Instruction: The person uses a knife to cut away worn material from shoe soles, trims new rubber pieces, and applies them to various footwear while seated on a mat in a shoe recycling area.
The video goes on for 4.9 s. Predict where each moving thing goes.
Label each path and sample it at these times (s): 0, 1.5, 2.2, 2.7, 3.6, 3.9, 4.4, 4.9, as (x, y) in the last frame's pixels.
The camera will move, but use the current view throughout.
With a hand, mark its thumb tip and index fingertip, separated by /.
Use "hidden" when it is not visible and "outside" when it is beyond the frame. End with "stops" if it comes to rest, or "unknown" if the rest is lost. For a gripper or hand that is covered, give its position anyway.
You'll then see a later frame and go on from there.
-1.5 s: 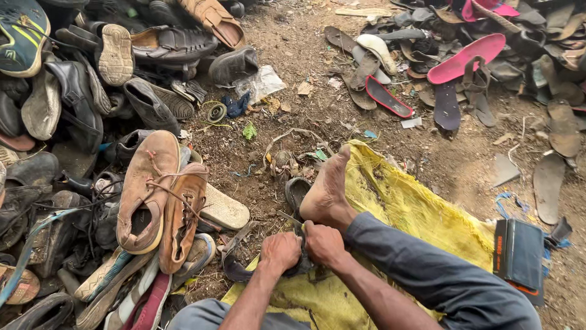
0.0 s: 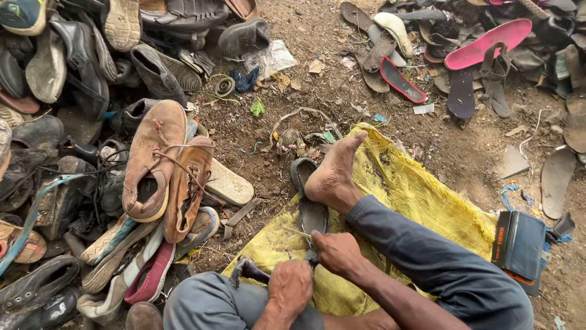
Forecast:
yellow-handled knife: (306, 236) outside (328, 251) (497, 76) (344, 252) (340, 257) (333, 258) (335, 263)
black shoe sole: (311, 204) (310, 207) (302, 271) (418, 23) hidden hidden hidden hidden
black shoe upper: (251, 271) (555, 1) hidden hidden hidden hidden hidden hidden
brown suede lace-up shoe: (154, 159) (154, 159) (154, 159) (154, 159) (270, 215) (276, 226) stops
left hand: (308, 275)/(305, 276) (309, 236)/(304, 243) (312, 263)/(312, 268) (209, 229)/(202, 226) (269, 239)/(257, 237) (290, 245)/(263, 223) (272, 238)/(267, 222) (275, 239)/(266, 229)
right hand: (321, 245)/(321, 241) (562, 65)/(560, 68) (323, 274)/(320, 261) (362, 187)/(357, 179) (325, 186)/(323, 184) (330, 246)/(328, 246) (336, 269)/(334, 273) (336, 276)/(334, 275)

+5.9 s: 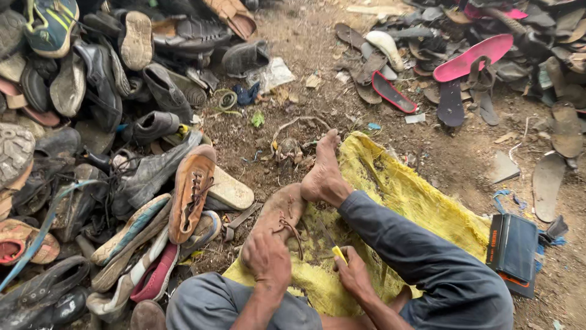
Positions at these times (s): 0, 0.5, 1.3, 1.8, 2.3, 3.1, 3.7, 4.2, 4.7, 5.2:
yellow-handled knife: (336, 250) (314, 263) (303, 221) (307, 233) (306, 231) (303, 242) (298, 248) (304, 240) (313, 256) (314, 245)
brown suede lace-up shoe: (274, 223) (280, 219) (291, 202) (289, 199) (291, 200) (294, 201) (293, 199) (297, 196) (304, 196) (309, 195)
left hand: (290, 251)/(273, 237) (279, 251)/(282, 243) (290, 226)/(290, 234) (295, 223)/(291, 231) (294, 220)/(291, 223) (292, 218)/(289, 221) (295, 220)/(295, 222) (306, 231)/(302, 228) (320, 223)/(313, 225) (324, 219)/(320, 224)
right hand: (338, 257)/(338, 256) (323, 275)/(326, 266) (315, 232)/(317, 231) (323, 247)/(323, 240) (318, 247)/(318, 241) (305, 244)/(307, 247) (302, 253)/(302, 257) (304, 241)/(305, 253) (314, 255)/(317, 272) (309, 252)/(309, 264)

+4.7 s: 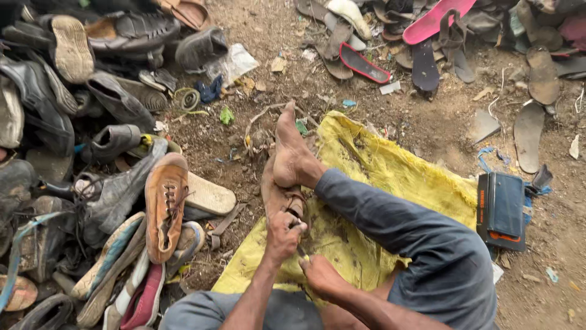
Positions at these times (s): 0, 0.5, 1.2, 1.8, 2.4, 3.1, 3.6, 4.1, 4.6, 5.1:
yellow-handled knife: (303, 256) (304, 242) (307, 265) (299, 260) (328, 285) (357, 289) (320, 238) (308, 237) (297, 226) (301, 258)
brown suede lace-up shoe: (283, 199) (287, 198) (289, 204) (292, 202) (293, 204) (263, 213) (261, 204) (258, 202) (260, 195) (262, 206)
left hand: (304, 223)/(297, 227) (308, 219)/(305, 225) (300, 213)/(299, 217) (289, 207)/(290, 212) (311, 248)/(307, 240) (317, 221)/(316, 223) (311, 208)/(312, 208) (303, 205)/(303, 206) (292, 203)/(296, 203) (300, 205)/(303, 202)
right hand: (304, 255)/(309, 271) (300, 250)/(301, 262) (305, 266)/(306, 279) (293, 262)/(290, 274) (331, 293)/(335, 305) (364, 295)/(354, 304) (322, 240)/(320, 252) (308, 240)/(309, 256) (325, 131)/(298, 167) (304, 225)/(303, 235)

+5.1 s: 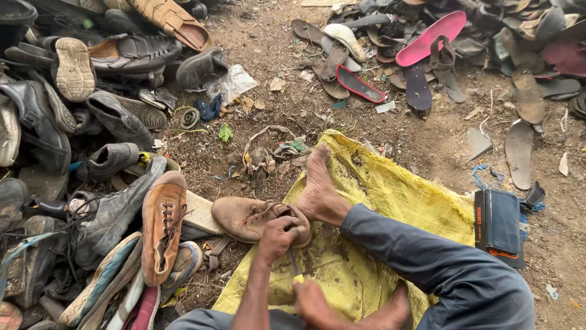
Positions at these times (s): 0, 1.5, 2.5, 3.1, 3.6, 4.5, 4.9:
yellow-handled knife: (297, 273) (308, 257) (306, 276) (312, 243) (318, 266) (358, 298) (353, 298)
brown suede lace-up shoe: (256, 220) (287, 255) (285, 265) (290, 252) (289, 252) (296, 250) (295, 244)
left hand: (295, 219)/(298, 216) (302, 229)/(300, 231) (305, 265)/(296, 241) (298, 228)/(293, 230) (292, 222)/(282, 235) (297, 221)/(296, 232) (307, 207)/(285, 192)
right hand: (300, 240)/(298, 250) (308, 257)/(314, 264) (303, 280)/(313, 287) (308, 243)/(316, 245) (317, 266)/(326, 271) (362, 306)/(370, 305) (357, 306)/(361, 303)

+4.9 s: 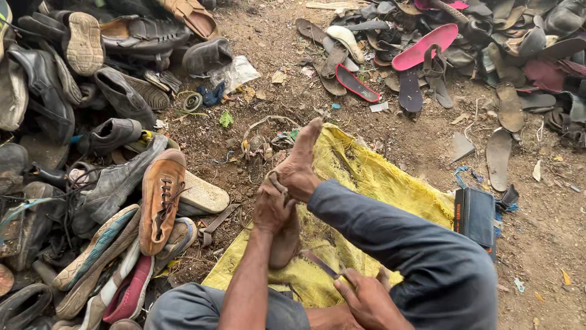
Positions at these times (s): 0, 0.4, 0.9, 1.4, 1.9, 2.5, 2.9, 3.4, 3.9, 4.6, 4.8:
yellow-handled knife: (335, 276) (318, 225) (307, 233) (311, 237) (312, 214) (283, 233) (309, 222) (290, 216) (303, 232) (304, 242) (301, 240)
brown suede lace-up shoe: (283, 227) (278, 223) (275, 219) (275, 220) (276, 226) (268, 223) (271, 219) (268, 215) (267, 213) (270, 212) (272, 213)
left hand: (298, 191)/(278, 176) (279, 195)/(275, 202) (270, 190)/(271, 189) (272, 191)/(274, 188) (280, 243)/(287, 231) (329, 226)/(324, 222) (293, 218)/(284, 221) (287, 219)/(285, 225) stops
right hand: (338, 283)/(342, 282) (314, 223)/(318, 226) (308, 233)/(314, 240) (313, 240)/(320, 245) (309, 230)/(303, 220) (295, 242)/(291, 231) (315, 224)/(316, 222) (294, 219)/(301, 224) (307, 235)/(312, 240) (305, 243)/(310, 246) (303, 242)/(308, 244)

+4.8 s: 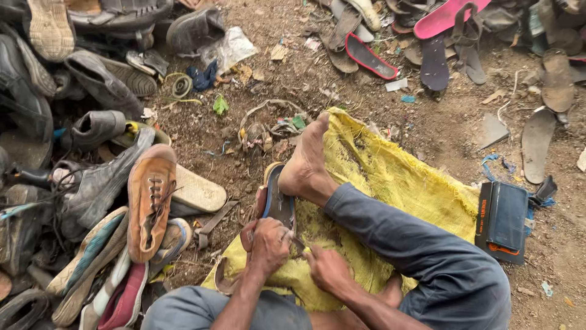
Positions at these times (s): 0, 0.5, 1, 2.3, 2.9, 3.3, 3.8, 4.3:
yellow-handled knife: (304, 248) (303, 248) (298, 256) (350, 271) (318, 259) (306, 237) (293, 236) (289, 243)
brown suede lace-up shoe: (272, 223) (273, 226) (275, 227) (280, 206) (273, 207) (273, 200) (270, 202) (270, 207)
left hand: (288, 233)/(287, 236) (292, 231)/(289, 234) (292, 230)/(292, 232) (309, 215)/(309, 216) (305, 219)/(301, 224) (299, 224)/(295, 224) (287, 221)/(280, 225) (285, 237)/(280, 235)
right hand: (306, 251)/(312, 253) (302, 254)/(308, 256) (295, 262)/(299, 264) (348, 276)/(344, 273) (304, 217)/(312, 214) (306, 157)/(311, 159) (311, 115)/(303, 138) (309, 122)/(296, 150)

